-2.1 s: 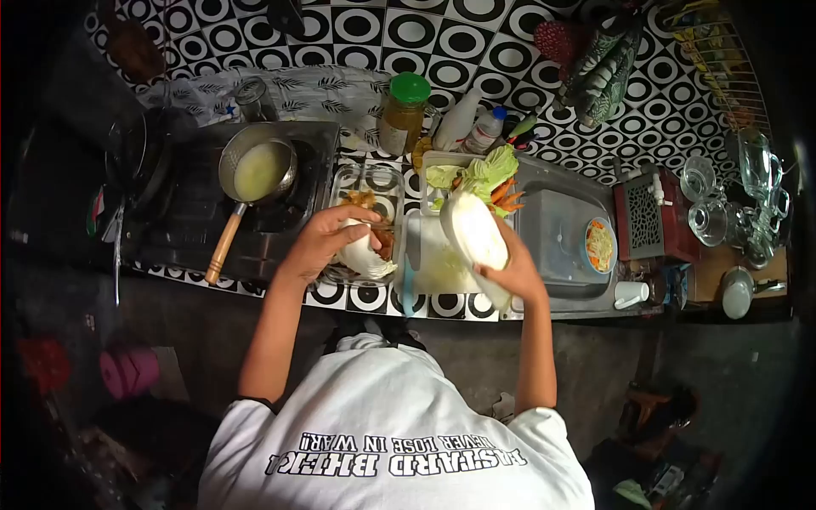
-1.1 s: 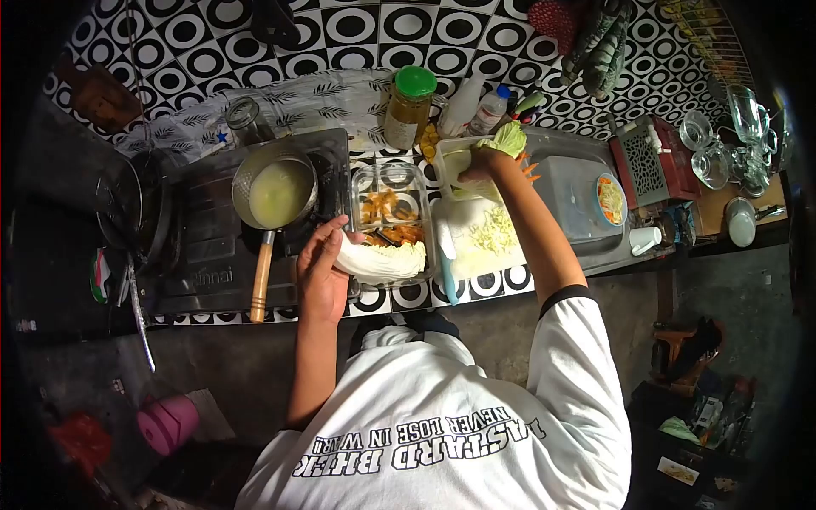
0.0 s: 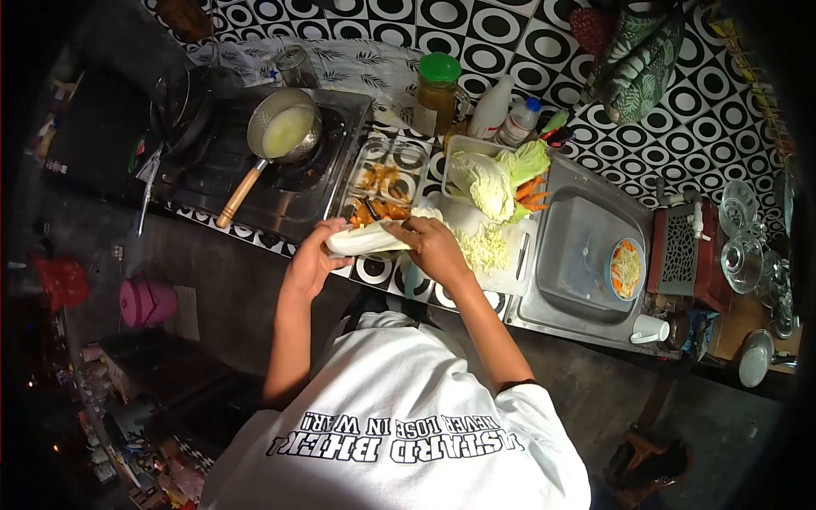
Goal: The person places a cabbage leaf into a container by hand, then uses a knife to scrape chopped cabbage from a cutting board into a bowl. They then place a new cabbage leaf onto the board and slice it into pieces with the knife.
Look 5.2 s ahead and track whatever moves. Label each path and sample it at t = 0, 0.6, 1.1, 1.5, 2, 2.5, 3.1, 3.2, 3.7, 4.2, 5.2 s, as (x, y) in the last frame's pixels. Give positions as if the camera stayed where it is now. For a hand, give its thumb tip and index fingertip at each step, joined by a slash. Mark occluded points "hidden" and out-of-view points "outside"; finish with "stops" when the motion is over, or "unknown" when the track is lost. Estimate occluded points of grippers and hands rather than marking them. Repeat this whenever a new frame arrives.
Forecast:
napa cabbage leaf: (375, 237) (359, 179) (379, 177) (375, 177) (371, 182) (358, 185) (383, 168) (388, 167) (406, 171) (407, 171) (398, 147)
left hand: (334, 228)/(344, 220) (314, 197)/(326, 183) (365, 195)/(360, 182) (365, 200)/(363, 186) (338, 198)/(348, 179) (313, 202)/(325, 182) (332, 176)/(340, 163) (344, 171)/(347, 158) (389, 175)/(390, 161) (407, 179)/(390, 157) (393, 173)/(388, 149)
right hand: (411, 248)/(391, 225) (408, 201)/(415, 170) (387, 188)/(401, 161) (387, 183)/(395, 167) (403, 168)/(410, 155) (401, 177)/(410, 180) (420, 165)/(434, 160) (426, 163)/(443, 156) (429, 168)/(437, 151) (416, 178)/(433, 150) (417, 136)/(405, 101)

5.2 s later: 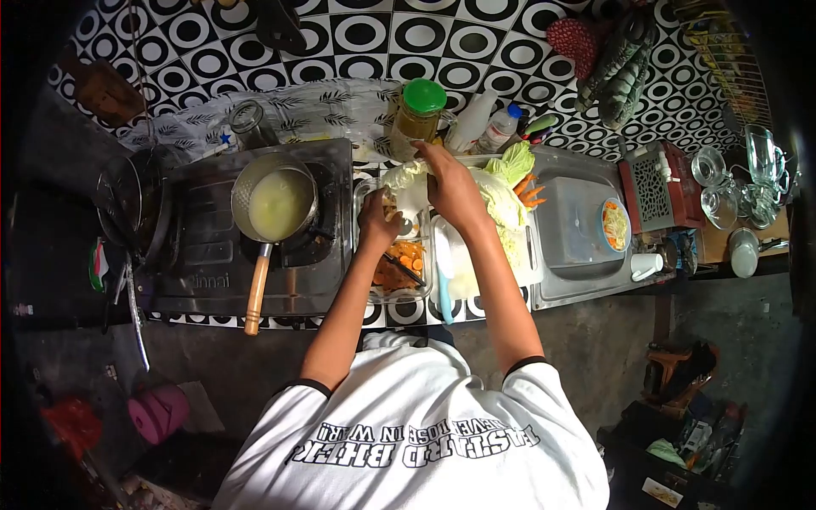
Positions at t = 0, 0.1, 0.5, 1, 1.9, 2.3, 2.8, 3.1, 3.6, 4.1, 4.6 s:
napa cabbage leaf: (407, 189) (407, 187) (408, 190) (385, 225) (383, 222) (381, 220) (386, 222) (379, 222) (374, 226) (379, 213) (378, 222)
left hand: (398, 213)/(384, 189) (401, 213)/(386, 189) (387, 224)/(384, 219) (372, 259)/(362, 253) (383, 249)/(371, 249) (380, 243)/(374, 243) (367, 230)/(357, 234) (364, 228)/(356, 232) (367, 231)/(357, 237) (359, 216)/(351, 218) (341, 225)/(331, 226)
right hand: (438, 177)/(419, 144) (438, 173)/(421, 141) (444, 167)/(438, 140) (404, 212)/(407, 172) (384, 234)/(384, 213) (387, 228)/(383, 214) (410, 205)/(407, 190) (393, 225)/(390, 217) (388, 219)/(389, 215) (397, 204)/(395, 200) (407, 214)/(401, 196)

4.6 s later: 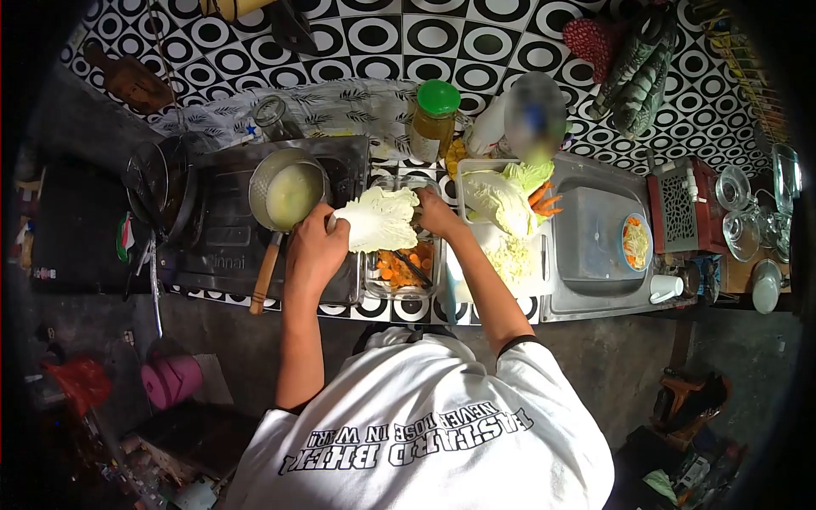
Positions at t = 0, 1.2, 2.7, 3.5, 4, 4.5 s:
napa cabbage leaf: (377, 221) (388, 242) (373, 241) (355, 233) stops
left hand: (340, 221)/(334, 221) (373, 244)/(368, 248) (327, 247)/(330, 239) (309, 244)/(313, 235) (314, 238)/(320, 229) (313, 233)/(320, 223)
right hand: (420, 213)/(416, 195) (395, 218)/(398, 213) (404, 223)/(404, 212) (414, 214)/(420, 209) (419, 217)/(420, 213) (421, 214)/(423, 214)

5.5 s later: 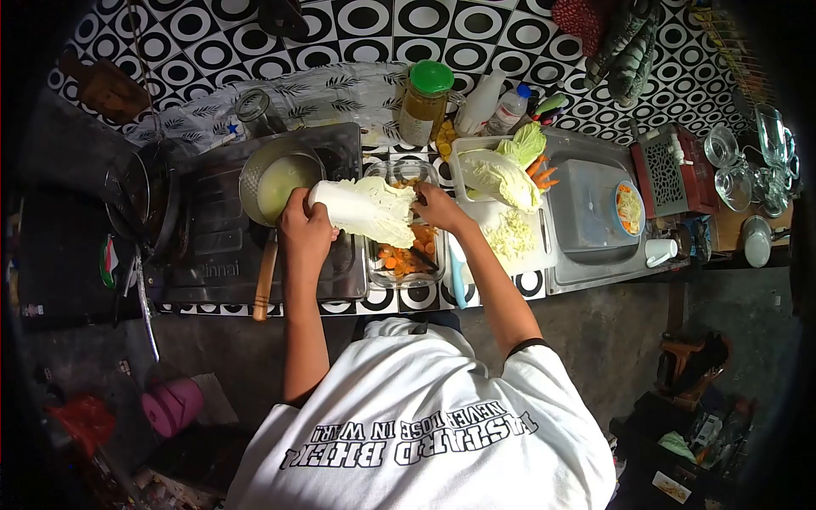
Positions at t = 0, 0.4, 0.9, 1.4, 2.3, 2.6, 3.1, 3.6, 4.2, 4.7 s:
napa cabbage leaf: (365, 209) (364, 204) (358, 208) (384, 207) (410, 226) (406, 231) (404, 222) (432, 227) (416, 235) (416, 230)
left hand: (316, 203)/(321, 194) (314, 202)/(317, 191) (302, 206)/(308, 196) (345, 231)/(356, 205) (403, 246)/(393, 242) (405, 243)/(399, 241) (402, 239)/(406, 235) (412, 212)/(420, 208) (413, 257)/(416, 235) (411, 251)/(412, 227)
right hand: (412, 205)/(417, 194) (414, 203)/(415, 189) (417, 202)/(415, 195) (434, 183)/(416, 191) (428, 208)/(431, 169) (405, 215)/(397, 178) (395, 228)/(395, 209) (410, 176)/(413, 177) (436, 201)/(438, 191) (443, 212)/(449, 194)

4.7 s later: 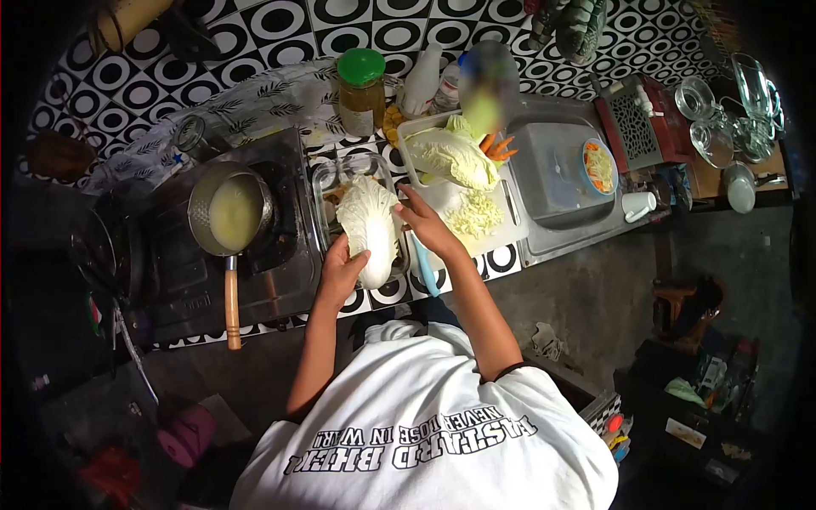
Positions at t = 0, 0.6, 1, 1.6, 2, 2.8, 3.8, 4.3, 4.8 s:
napa cabbage leaf: (370, 229) (369, 217) (375, 225) (380, 218) (387, 187) (365, 206) (369, 221) stops
knife with light blue handle: (421, 256) (421, 256) (421, 256) (421, 256) (421, 256) (421, 256) (421, 256) (436, 244) (439, 249)
left hand: (368, 252)/(365, 227) (368, 239)/(356, 232) (383, 199)/(364, 180) (378, 195)/(365, 181) (344, 176)/(336, 173) (354, 192)/(364, 189) (354, 218)/(335, 199) (409, 293)/(406, 286) (415, 300)/(410, 294)
right hand: (394, 205)/(400, 184) (380, 236)/(388, 213) (383, 231)/(389, 217) (382, 227)/(392, 207) (388, 189)/(382, 152) (393, 265)/(371, 235) (495, 253)/(496, 234) (444, 298)/(421, 274) (443, 295)/(438, 277)

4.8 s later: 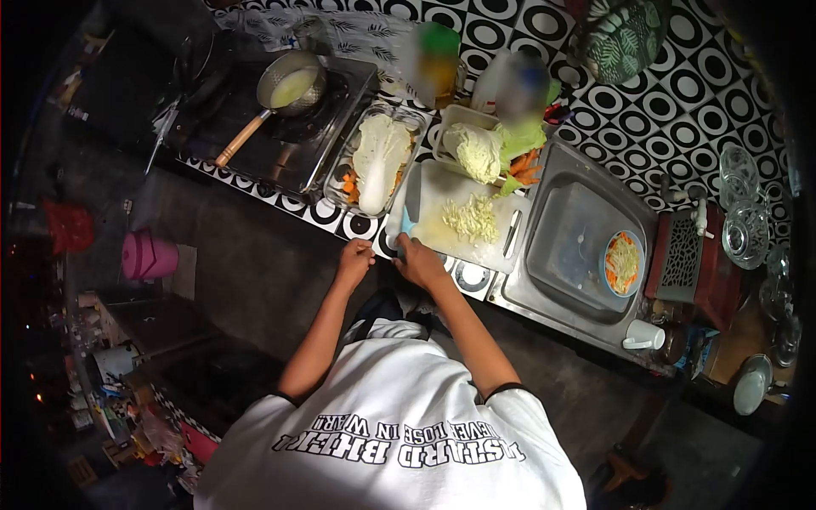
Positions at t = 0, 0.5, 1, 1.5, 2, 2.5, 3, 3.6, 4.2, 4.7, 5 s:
knife with light blue handle: (411, 208) (398, 214) (504, 224) (513, 235) (536, 268) (550, 278) (547, 278) (550, 270) (646, 328) (675, 344) (682, 342)
white plastic cutting board: (462, 217) (462, 217) (456, 214) (462, 221) (480, 250) (482, 252) (478, 256) (476, 250) (564, 263) (608, 269) (615, 281)
left hand: (370, 250)/(371, 244) (388, 236)/(388, 229) (390, 236)/(395, 229) (396, 241)/(397, 234) (409, 270)/(404, 260) (412, 268)/(412, 262) (423, 256)/(426, 250) (415, 241)/(422, 238) (510, 259)/(512, 251) (560, 289)/(556, 278) (571, 306)/(567, 293)
right hand: (395, 261)/(401, 243) (427, 283)/(435, 263) (502, 264)/(505, 256) (506, 276)/(514, 263) (512, 296)/(523, 292) (519, 293)/(528, 290) (521, 298)/(530, 295) (540, 312)/(535, 308) (560, 344)/(566, 332) (597, 347)/(603, 334) (609, 341)/(613, 331)

